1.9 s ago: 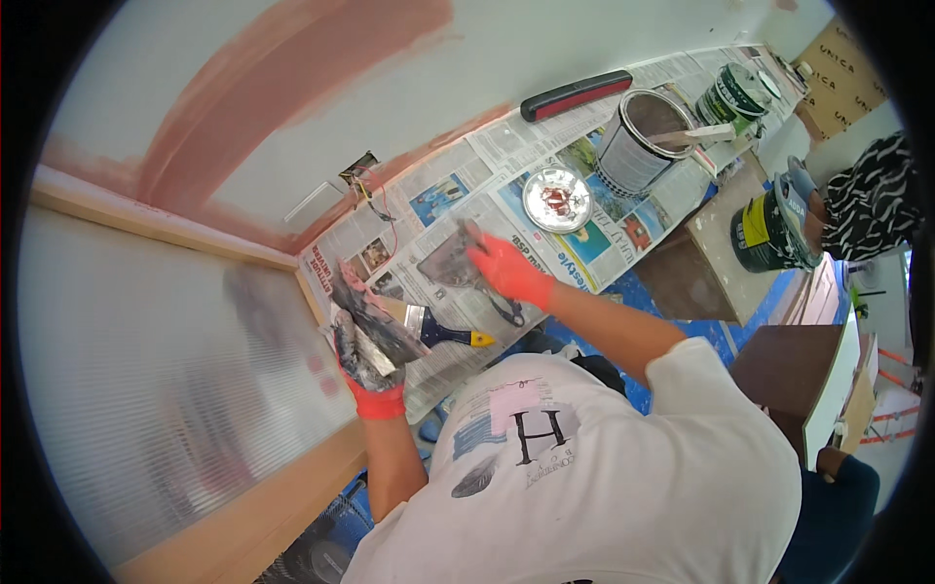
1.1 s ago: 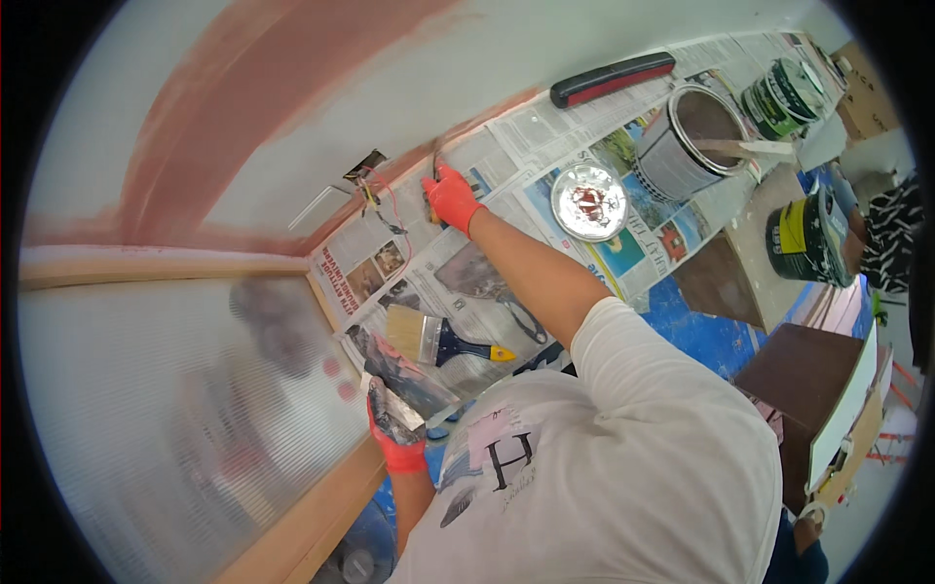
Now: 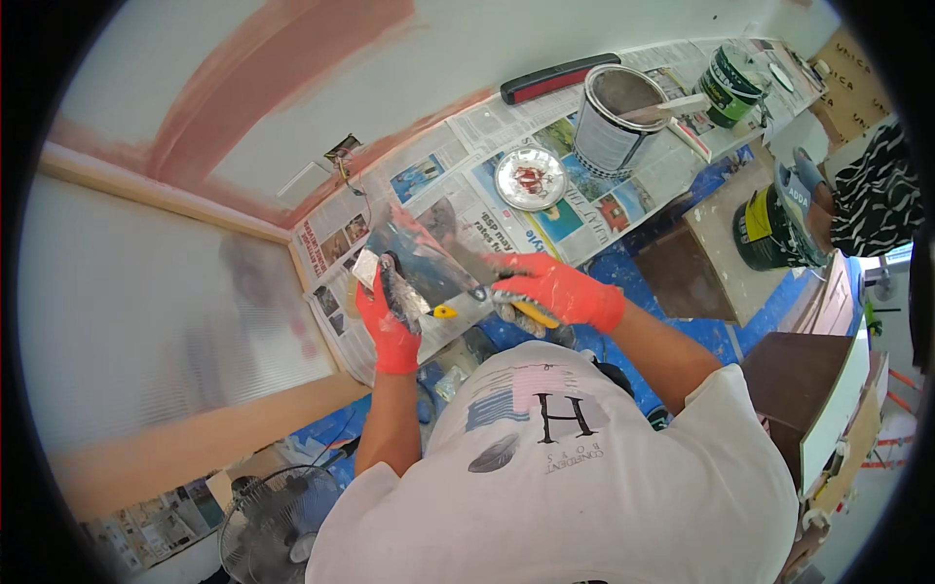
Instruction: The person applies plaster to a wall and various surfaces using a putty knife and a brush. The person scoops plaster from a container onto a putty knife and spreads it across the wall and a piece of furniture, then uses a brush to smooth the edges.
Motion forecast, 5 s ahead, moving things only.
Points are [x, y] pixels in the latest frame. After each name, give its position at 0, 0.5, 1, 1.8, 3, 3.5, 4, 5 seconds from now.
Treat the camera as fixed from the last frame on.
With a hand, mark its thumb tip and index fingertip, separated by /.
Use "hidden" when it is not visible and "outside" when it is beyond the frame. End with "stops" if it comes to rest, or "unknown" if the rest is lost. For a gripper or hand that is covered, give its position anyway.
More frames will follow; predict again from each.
wide metal scraper blade with pale grip: [411, 269] [429, 265] [434, 281] [486, 277] [431, 279] [439, 271] [524, 276] [700, 305]
narrow putty knife with yellow handle: [505, 289] [561, 287] [512, 293] [511, 272] [491, 226] [529, 271] [555, 288] [708, 348]
left hand: [381, 268]/[377, 251] [407, 282]/[403, 260] [421, 300]/[414, 280] [485, 293]/[477, 273] [413, 272]/[426, 258] [408, 265]/[428, 255] [520, 269]/[548, 285] [699, 292]/[703, 280]
right hand: [508, 302]/[482, 284] [560, 289]/[540, 273] [507, 289]/[497, 272] [509, 262]/[505, 251] [501, 229]/[496, 224] [541, 276]/[537, 261] [556, 314]/[551, 273] [687, 360]/[698, 337]

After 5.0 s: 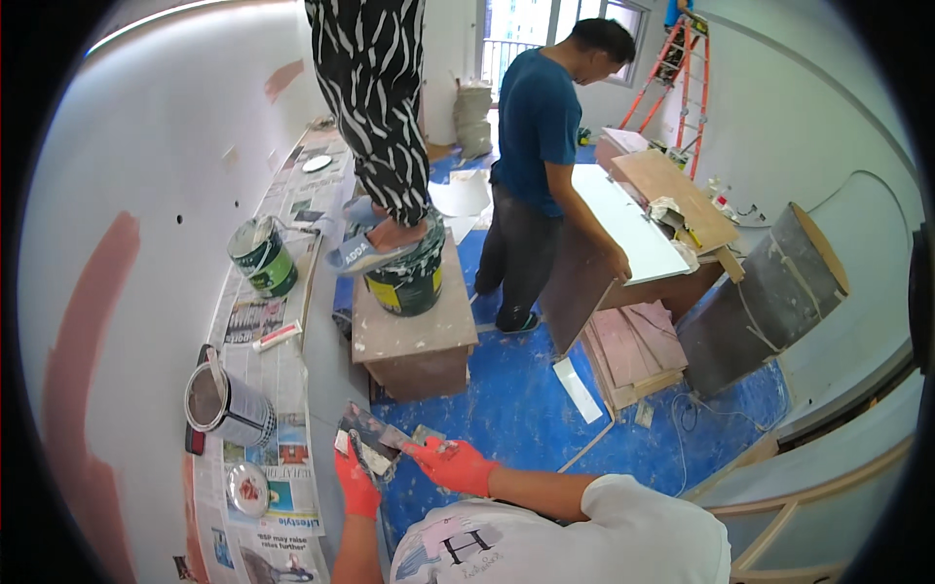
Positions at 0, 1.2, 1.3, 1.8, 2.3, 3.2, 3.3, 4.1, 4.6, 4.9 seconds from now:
wide metal scraper blade with pale grip: [367, 439] [385, 421] [380, 413] [370, 411] [457, 407] [425, 391] [435, 399] [400, 420] [395, 442] [417, 460]
narrow putty knife with yellow handle: [409, 445] [414, 415] [411, 424] [443, 419] [473, 406] [466, 428] [475, 432] [433, 424] [432, 399] [443, 398]
left hand: [349, 441]/[350, 425] [388, 448]/[383, 425] [383, 439]/[374, 414] [382, 434]/[372, 415] [451, 445]/[458, 419] [441, 420]/[437, 406] [438, 430]/[436, 415] [387, 403]/[407, 408] [386, 427]/[409, 430] [425, 457]/[444, 473]
right hand: [421, 461]/[404, 444] [408, 417]/[403, 393] [405, 427]/[399, 399] [450, 417]/[432, 417] [455, 415]/[437, 414] [475, 400]/[467, 436] [477, 392]/[462, 427] [430, 438]/[427, 402] [424, 412]/[430, 392] [429, 412]/[434, 380]

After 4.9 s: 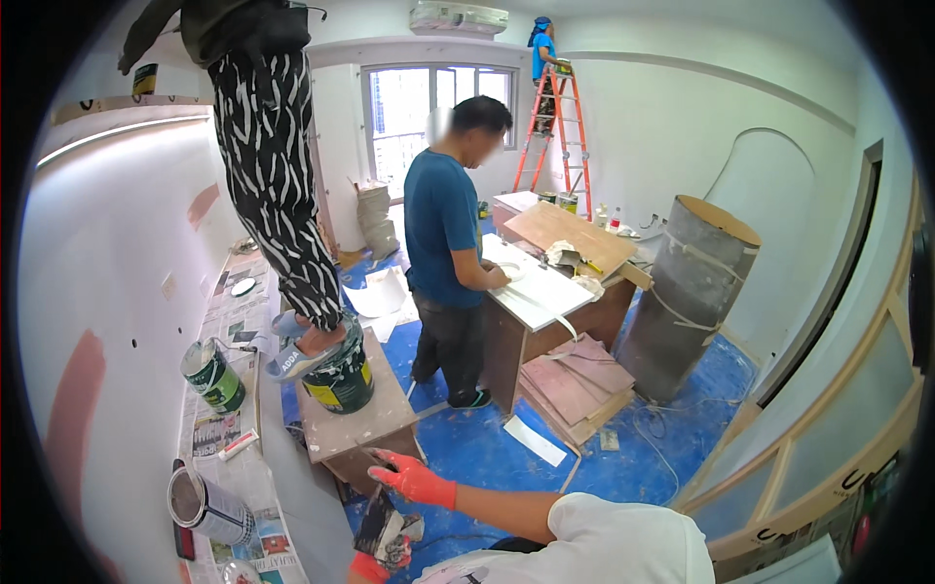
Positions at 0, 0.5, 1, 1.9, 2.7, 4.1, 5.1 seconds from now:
wide metal scraper blade with pale grip: [381, 526] [355, 513] [342, 509] [332, 514] [315, 550] [323, 524] [287, 523]
narrow putty knife with yellow handle: [383, 463] [379, 522] [366, 522] [357, 533] [340, 537] [348, 513] [339, 525]
left hand: [388, 522]/[410, 532] [348, 506]/[366, 510] [336, 509]/[358, 504] [333, 517]/[352, 513] [298, 544]/[306, 534] [316, 526]/[318, 521] [290, 536]/[276, 524]
right hand: [373, 475]/[374, 452] [385, 537]/[364, 514] [382, 534]/[364, 514] [370, 535]/[363, 526] [366, 552]/[337, 535] [369, 530]/[344, 513] [361, 539]/[342, 526]

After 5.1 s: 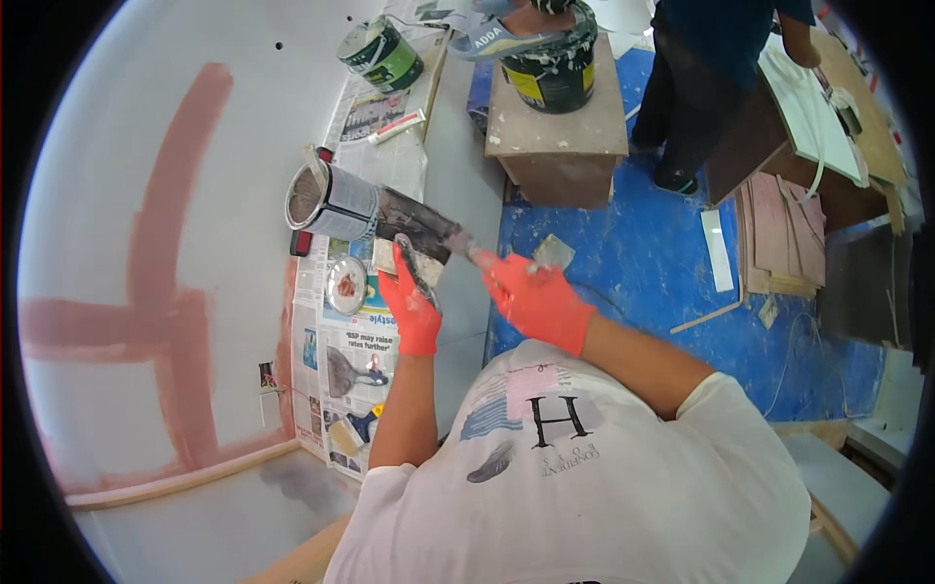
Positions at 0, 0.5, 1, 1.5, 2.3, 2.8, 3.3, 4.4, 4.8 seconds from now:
wide metal scraper blade with pale grip: [413, 237] [446, 253] [458, 240] [553, 202] [538, 183] [526, 184] [437, 226] [462, 270] [474, 260]
narrow putty knife with yellow handle: [479, 257] [471, 222] [517, 204] [558, 183] [554, 242] [557, 239] [552, 208] [531, 246] [528, 254]
left hand: [409, 257]/[400, 236] [433, 253]/[432, 233] [458, 266]/[446, 236] [529, 232]/[536, 200] [516, 227]/[530, 188] [506, 215]/[511, 187] [420, 217]/[447, 207] [424, 261]/[451, 245] [434, 265]/[453, 244]
right hand: [497, 283]/[482, 259] [492, 253]/[468, 223] [520, 182]/[500, 179] [538, 203]/[525, 192] [552, 211]/[542, 186] [548, 223]/[544, 194] [547, 229]/[541, 199] [536, 258]/[544, 252] [527, 261]/[539, 250]

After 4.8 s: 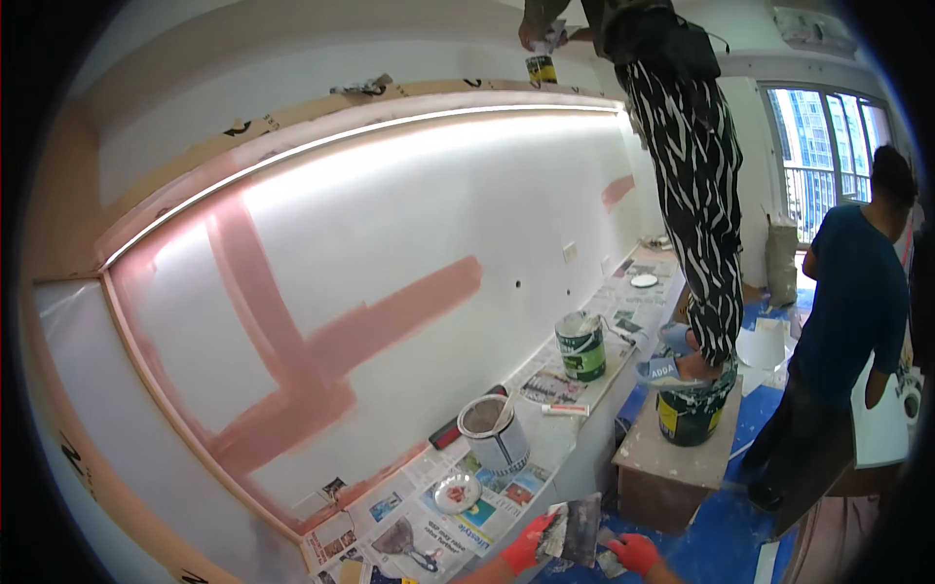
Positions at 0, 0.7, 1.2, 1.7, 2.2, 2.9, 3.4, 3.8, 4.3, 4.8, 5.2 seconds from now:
wide metal scraper blade with pale grip: [573, 530] [455, 531] [386, 552] [380, 558] [402, 570] outside outside outside outside outside [394, 552]
narrow putty knife with yellow handle: [609, 543] [590, 553] [545, 506] [539, 458] stops
long black and red speaker bar: [453, 428] [453, 428] [453, 428] [453, 428] [455, 421] [392, 403] [316, 547] [329, 578] stops
left hand: [545, 520]/[564, 513] [425, 526]/[430, 519] [360, 553]/[369, 545] [359, 556]/[365, 553] [376, 578]/[378, 573] outside outside outside outside outside [368, 551]/[378, 546]
right hand: [606, 548]/[618, 545] [589, 542]/[592, 547] [541, 487]/[546, 485] [537, 412]/[545, 400] [491, 414]/[473, 402] [441, 360]/[409, 357] [327, 529]/[307, 537] [332, 562]/[314, 571] [321, 569]/[309, 574] [457, 534]/[455, 525] [519, 425]/[532, 411]

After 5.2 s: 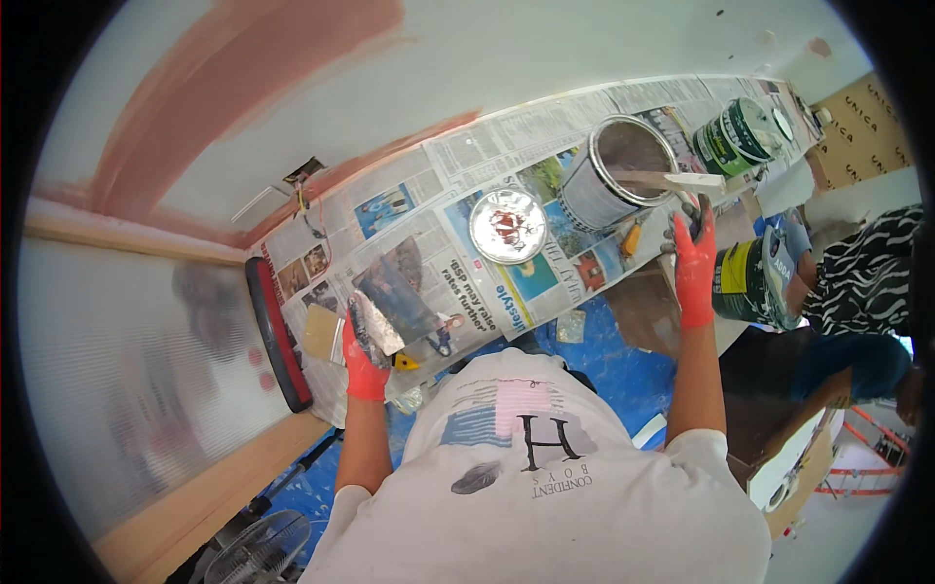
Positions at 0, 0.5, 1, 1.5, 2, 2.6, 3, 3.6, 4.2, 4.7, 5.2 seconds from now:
wide metal scraper blade with pale grip: [389, 307] [429, 301] [411, 293] [454, 232] [476, 238] [514, 230] [509, 246] [531, 331] [656, 440] [668, 462] [665, 473]
wooden stirring stick: [672, 181] [660, 151] [675, 150] [681, 164] [683, 160] [680, 161] [703, 185] stops
left hand: [350, 308]/[365, 291] [389, 296]/[402, 280] [394, 315]/[382, 287] [439, 252]/[430, 211] [457, 259]/[456, 215] [496, 244]/[505, 204] [482, 259]/[487, 220] [516, 336]/[524, 305] [655, 445]/[666, 422] [683, 458]/[681, 440] [680, 470]/[676, 453]
right hand: [675, 217]/[689, 199] [664, 150]/[665, 141] [651, 134]/[658, 149] [651, 164]/[662, 158] [655, 164]/[655, 162] [656, 171]/[656, 154] [642, 343]/[643, 335] [580, 470]/[578, 471] [642, 483]/[633, 481] [627, 478]/[620, 477] [692, 475]/[704, 478]

